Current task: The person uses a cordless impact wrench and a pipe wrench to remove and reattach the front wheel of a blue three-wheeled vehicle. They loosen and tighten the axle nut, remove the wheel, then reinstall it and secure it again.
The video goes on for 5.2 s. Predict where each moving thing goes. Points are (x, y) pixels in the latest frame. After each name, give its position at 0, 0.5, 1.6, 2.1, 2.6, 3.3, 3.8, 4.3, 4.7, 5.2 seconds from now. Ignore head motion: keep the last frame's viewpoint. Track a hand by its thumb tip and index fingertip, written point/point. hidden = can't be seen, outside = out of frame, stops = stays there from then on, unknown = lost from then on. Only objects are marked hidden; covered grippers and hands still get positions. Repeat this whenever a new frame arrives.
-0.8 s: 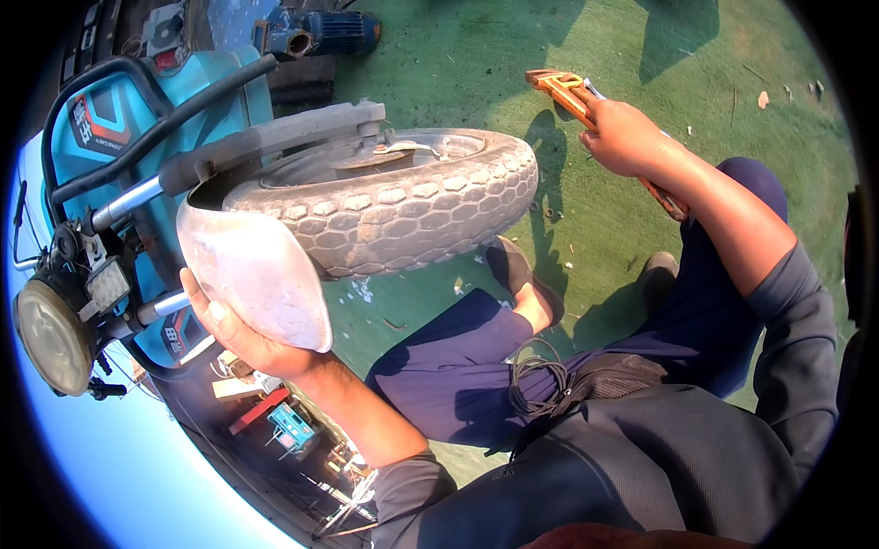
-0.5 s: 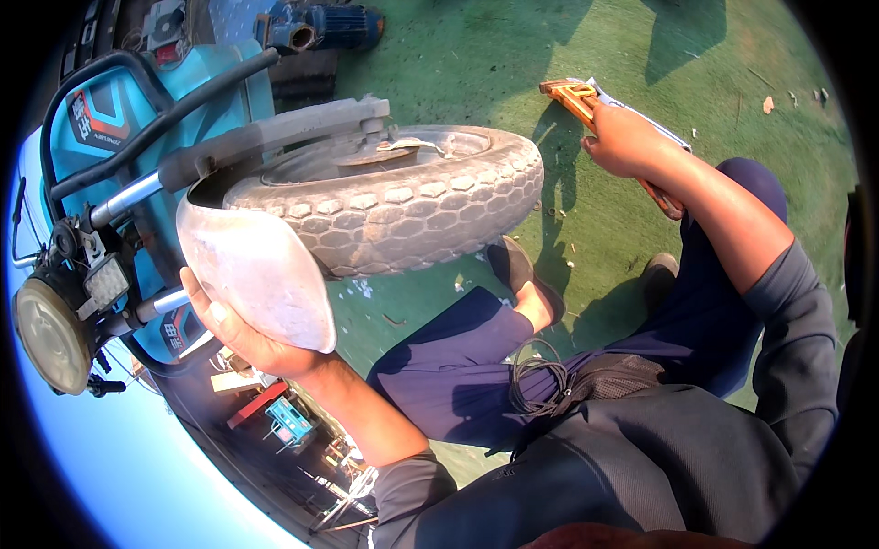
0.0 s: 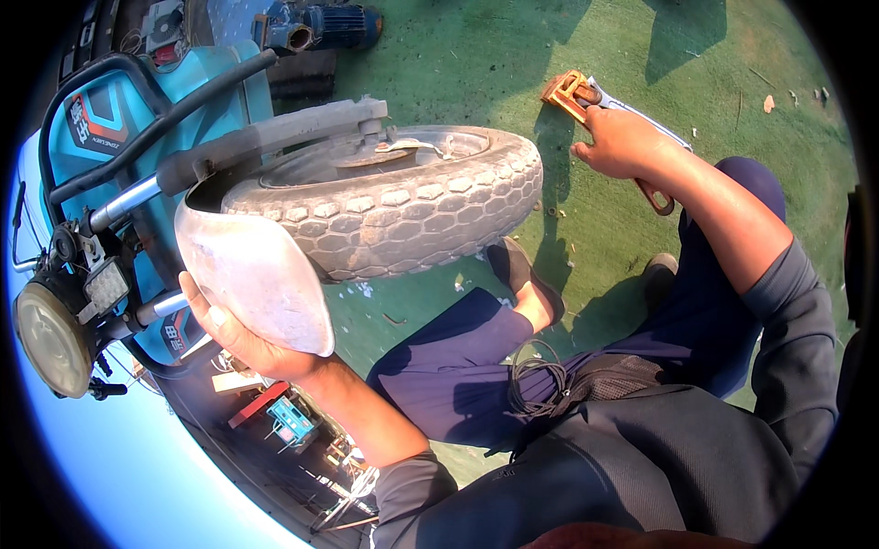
left hand: (207, 319)/(189, 271) (206, 320)/(189, 271) (245, 324)/(195, 278) (444, 280)/(396, 250) (390, 437)/(408, 418) (258, 470)/(266, 455) (352, 458)/(365, 452) (313, 418)/(325, 416) (266, 369)/(277, 366) (250, 368)/(261, 366)
right hand: (580, 151)/(601, 131) (581, 156)/(600, 136) (593, 160)/(608, 137) (591, 245)/(598, 232) (473, 453)/(514, 424) (276, 402)/(297, 382) (228, 407)/(235, 393) (179, 363)/(183, 351) (166, 328)/(168, 318) (157, 251)/(146, 232)

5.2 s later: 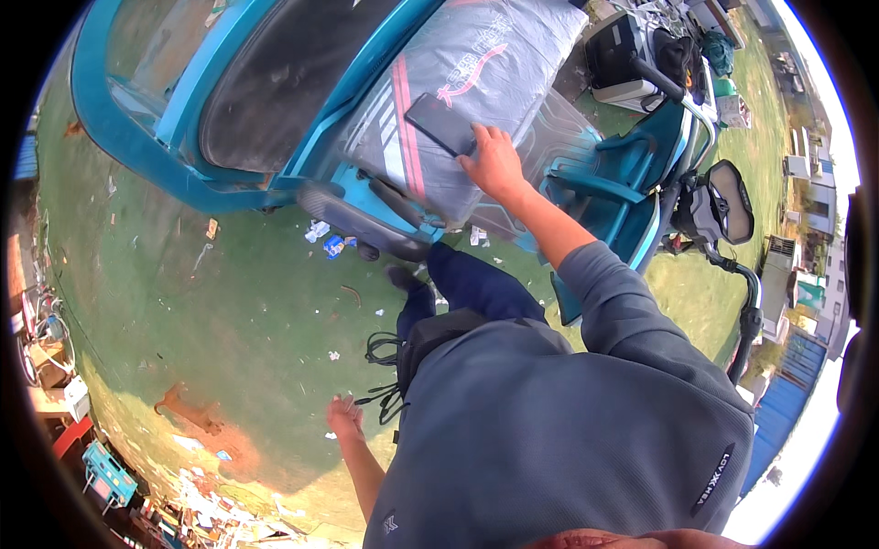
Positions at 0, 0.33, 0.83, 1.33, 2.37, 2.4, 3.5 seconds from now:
black smartphone: (442, 125) (438, 123) (465, 115) (465, 115) (465, 115) (465, 115) (444, 106)
left hand: (335, 398)/(338, 395) (368, 404)/(370, 401) (371, 392)/(372, 387) (358, 387)/(356, 383) (366, 384)/(366, 382) (366, 385)/(366, 382) (295, 354)/(293, 348)
right hand: (465, 162)/(479, 127) (460, 158)/(466, 117) (498, 136)/(499, 109) (486, 154)/(481, 131) (485, 156)/(484, 132) (485, 155)/(485, 131) (453, 122)/(458, 126)

